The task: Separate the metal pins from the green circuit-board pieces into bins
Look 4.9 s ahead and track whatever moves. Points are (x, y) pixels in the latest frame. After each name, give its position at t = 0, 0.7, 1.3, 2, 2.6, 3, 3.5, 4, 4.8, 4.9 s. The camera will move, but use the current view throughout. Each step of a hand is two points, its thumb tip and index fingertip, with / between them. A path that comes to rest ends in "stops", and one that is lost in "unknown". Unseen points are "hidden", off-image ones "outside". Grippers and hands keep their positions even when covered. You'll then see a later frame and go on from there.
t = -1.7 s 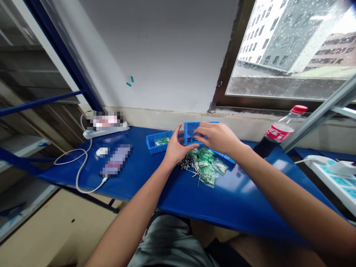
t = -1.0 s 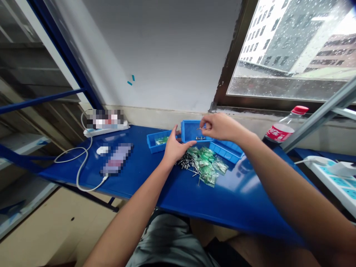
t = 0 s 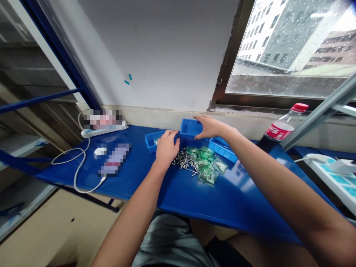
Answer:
left hand: (179, 138)/(180, 131) (180, 140)/(185, 139) (181, 140)/(186, 139) (192, 141)/(195, 137) (197, 144)/(200, 143) (197, 143)/(200, 143) (198, 142)/(203, 143) (202, 147)/(203, 144) (201, 148)/(200, 139) (200, 147)/(199, 138)
right hand: (196, 139)/(193, 117) (194, 143)/(191, 128) (208, 141)/(205, 139) (195, 160)/(193, 159) (191, 167)/(190, 170) (192, 165)/(190, 170) (203, 150)/(198, 148) (205, 148)/(201, 145) (202, 147)/(204, 145) (202, 147)/(203, 145)

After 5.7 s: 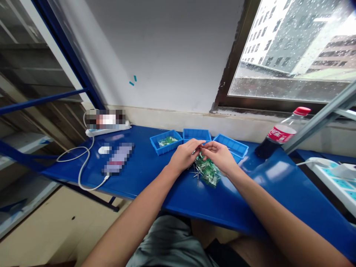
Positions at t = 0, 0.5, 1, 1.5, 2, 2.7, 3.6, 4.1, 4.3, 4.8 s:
left hand: (200, 150)/(207, 143) (204, 147)/(205, 146) (200, 152)/(204, 150) (203, 151)/(206, 146) (202, 150)/(205, 147) (203, 148)/(203, 142) (191, 138)/(194, 136) (195, 142)/(198, 142) (196, 143)/(199, 143) (201, 147)/(203, 142)
right hand: (201, 149)/(203, 149) (206, 150)/(203, 148) (204, 150)/(204, 149) (206, 152)/(203, 149) (206, 150)/(203, 148) (205, 148)/(209, 141) (204, 150)/(204, 146) (195, 160)/(192, 161) (196, 159)/(192, 160) (204, 149)/(200, 148)

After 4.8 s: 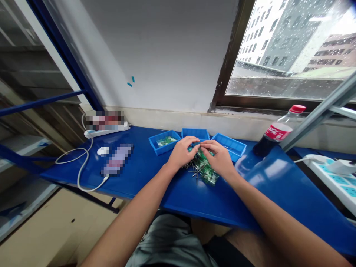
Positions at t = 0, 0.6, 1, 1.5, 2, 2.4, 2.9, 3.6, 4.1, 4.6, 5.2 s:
left hand: (199, 146)/(201, 142) (202, 146)/(200, 137) (205, 152)/(203, 141) (202, 147)/(198, 136) (201, 148)/(201, 142) (204, 147)/(200, 141) (202, 148)/(199, 137) (206, 148)/(205, 144) (201, 147)/(200, 140) (202, 149)/(200, 142) (178, 141)/(178, 144)
right hand: (202, 148)/(198, 148) (202, 148)/(205, 139) (204, 147)/(207, 140) (201, 149)/(205, 144) (205, 145)/(209, 144) (209, 143)/(203, 143) (203, 147)/(204, 143) (208, 145)/(212, 142) (207, 145)/(210, 139) (205, 146)/(209, 141) (198, 158)/(196, 157)

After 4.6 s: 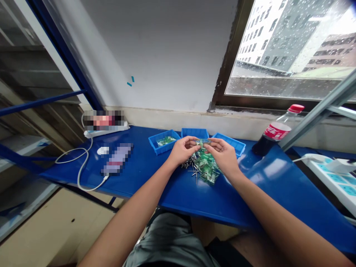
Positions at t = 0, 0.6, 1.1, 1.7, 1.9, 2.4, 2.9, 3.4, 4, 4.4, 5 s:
small metal pin: hidden hidden hidden hidden (195, 151) (202, 145) (203, 145) (200, 146) stops
left hand: (202, 148)/(199, 141) (177, 140)/(178, 143) (190, 138)/(192, 138) (196, 141)/(199, 142) (198, 141)/(201, 141) (202, 148)/(203, 145) (203, 149)/(205, 144) (199, 149)/(203, 146) (199, 149)/(202, 144) (202, 147)/(203, 150) (198, 151)/(201, 144)
right hand: (205, 145)/(208, 140) (198, 157)/(196, 156) (190, 167)/(185, 168) (192, 161)/(191, 166) (197, 153)/(194, 154) (203, 146)/(203, 143) (205, 149)/(202, 145) (204, 148)/(199, 148) (201, 150)/(201, 145) stops

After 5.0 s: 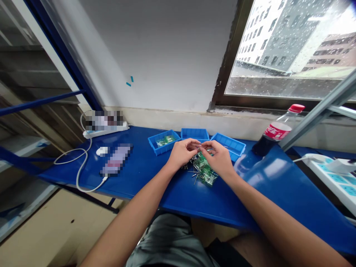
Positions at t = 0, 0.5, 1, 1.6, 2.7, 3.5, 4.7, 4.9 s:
green circuit-board piece: hidden hidden hidden hidden hidden (195, 142) (202, 144) (202, 142)
left hand: (198, 151)/(201, 144) (200, 148)/(199, 138) (201, 148)/(199, 138) (198, 142)/(198, 137) (191, 137)/(191, 133) (199, 144)/(200, 136) (199, 149)/(203, 139) (200, 148)/(201, 135)
right hand: (201, 148)/(201, 146) (202, 147)/(205, 145) (203, 147)/(206, 144) (203, 146)/(204, 142) (196, 156)/(193, 155) (201, 148)/(199, 145) (201, 148)/(203, 142) (202, 147)/(207, 142)

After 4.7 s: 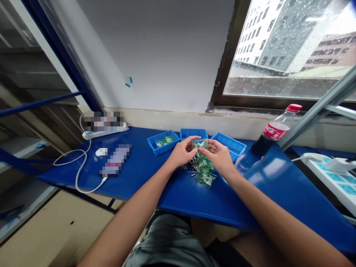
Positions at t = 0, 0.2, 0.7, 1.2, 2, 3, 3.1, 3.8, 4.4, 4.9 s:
left hand: (198, 149)/(201, 139) (199, 148)/(199, 136) (198, 147)/(201, 143) (199, 145)/(198, 138) (206, 156)/(204, 140) (201, 148)/(198, 141) (201, 147)/(198, 141) (199, 144)/(200, 140) (197, 142)/(197, 139) (198, 146)/(200, 138)
right hand: (199, 149)/(202, 143) (201, 147)/(205, 142) (208, 141)/(205, 137) (202, 146)/(201, 145) (199, 156)/(196, 147) (202, 146)/(203, 143) (203, 146)/(203, 143) (200, 148)/(201, 142) (205, 144)/(207, 145) (203, 146)/(205, 140)

